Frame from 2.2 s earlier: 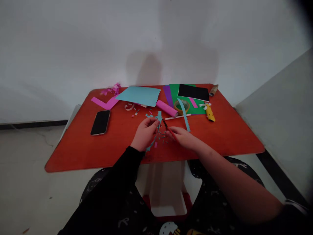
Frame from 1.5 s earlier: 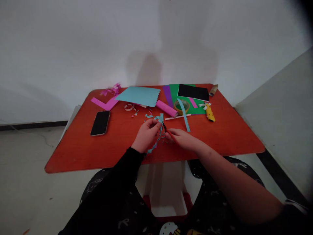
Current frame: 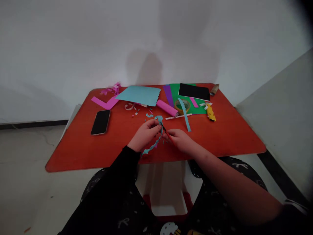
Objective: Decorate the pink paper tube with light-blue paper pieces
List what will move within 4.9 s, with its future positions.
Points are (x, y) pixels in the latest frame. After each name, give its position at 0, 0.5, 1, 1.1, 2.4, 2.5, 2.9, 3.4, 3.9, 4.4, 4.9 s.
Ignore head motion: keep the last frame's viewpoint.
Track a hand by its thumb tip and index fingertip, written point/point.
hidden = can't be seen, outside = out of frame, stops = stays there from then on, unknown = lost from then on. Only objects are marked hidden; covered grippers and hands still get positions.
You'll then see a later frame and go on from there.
jagged light-blue paper strip: (157, 140) (160, 140) (161, 140) (161, 139) (161, 129) (162, 128) (162, 126) (162, 126) (162, 127) (158, 134) (159, 135)
right hand: (161, 135)/(165, 141) (162, 136)/(170, 141) (161, 136)/(167, 142) (161, 136)/(167, 142) (160, 133)/(169, 141) (161, 132)/(169, 141) (161, 130)/(169, 141) (160, 131)/(168, 143) (161, 129)/(168, 144) (162, 133)/(168, 142) (161, 134)/(168, 143)

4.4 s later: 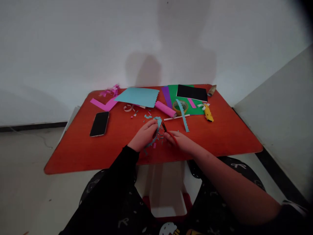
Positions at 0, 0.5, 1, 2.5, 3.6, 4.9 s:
red-handled scissors: (168, 133) (168, 134) (167, 134) (166, 135) (167, 133) (174, 126)
jagged light-blue paper strip: (156, 135) (158, 136) (158, 137) (158, 146) (160, 134) (151, 141)
left hand: (158, 125)/(155, 130) (161, 126)/(159, 131) (163, 127)/(160, 132) (162, 128)/(160, 132) (162, 125)/(158, 132) (150, 118)/(147, 121)
right hand: (161, 134)/(166, 142) (160, 135)/(166, 143) (159, 135)/(167, 143) (159, 138)/(168, 144) (157, 133)/(166, 141) (176, 130)/(178, 133)

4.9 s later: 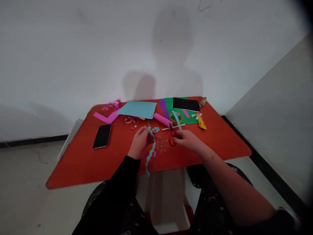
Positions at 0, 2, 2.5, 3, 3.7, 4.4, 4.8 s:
red-handled scissors: (172, 135) (194, 132) stops
jagged light-blue paper strip: (152, 149) hidden hidden (109, 104) stops
long light-blue paper strip: (178, 120) hidden hidden (99, 110) stops
right hand: (174, 139)/(176, 141) (144, 141)/(142, 138) (167, 135)/(171, 140) (165, 137)/(163, 138) (148, 125)/(148, 125) (159, 135)/(163, 134) (158, 138)/(160, 134)

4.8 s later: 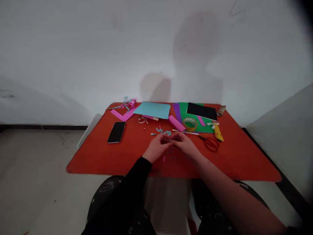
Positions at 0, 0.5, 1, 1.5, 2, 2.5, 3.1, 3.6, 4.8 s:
left hand: (172, 145)/(170, 141) (170, 143)/(171, 139) (171, 141)/(171, 143) (172, 140)/(170, 142) (167, 145)/(168, 147) (167, 145)/(167, 147) (171, 139)/(171, 141) (163, 142)/(163, 146) (170, 137)/(169, 140)
right hand: (170, 142)/(172, 139) (170, 140)/(173, 139) (172, 139)/(179, 138) (173, 139)/(180, 139) (175, 144)/(174, 145) (174, 145)/(173, 147) (171, 139)/(173, 142) stops

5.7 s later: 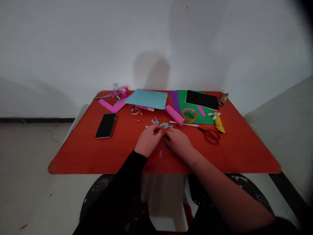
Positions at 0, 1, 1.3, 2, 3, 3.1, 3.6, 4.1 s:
left hand: (161, 131)/(162, 131) (168, 131)/(168, 133) (169, 133)/(169, 135) (169, 133)/(167, 135) (161, 134)/(161, 133) (161, 132)/(162, 130) (165, 132)/(166, 132) (166, 132)/(165, 134)
right hand: (166, 137)/(166, 138) (169, 131)/(169, 132) (168, 132)/(171, 133) (168, 131)/(171, 135) (164, 134)/(163, 134) (164, 132)/(163, 132) (166, 132)/(166, 132) (167, 132)/(167, 134)

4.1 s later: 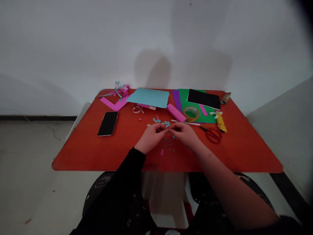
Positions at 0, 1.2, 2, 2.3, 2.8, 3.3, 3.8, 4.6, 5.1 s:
tiny light-blue paper piece: hidden hidden hidden hidden hidden hidden (163, 126) (171, 130) (170, 130)
right hand: (168, 130)/(169, 132) (170, 131)/(169, 132) (170, 132)/(170, 135) (171, 135)/(169, 137) (170, 135)/(169, 136) (171, 140)/(170, 141) (172, 138)/(171, 139) (171, 131)/(173, 135) (172, 135)/(172, 135)

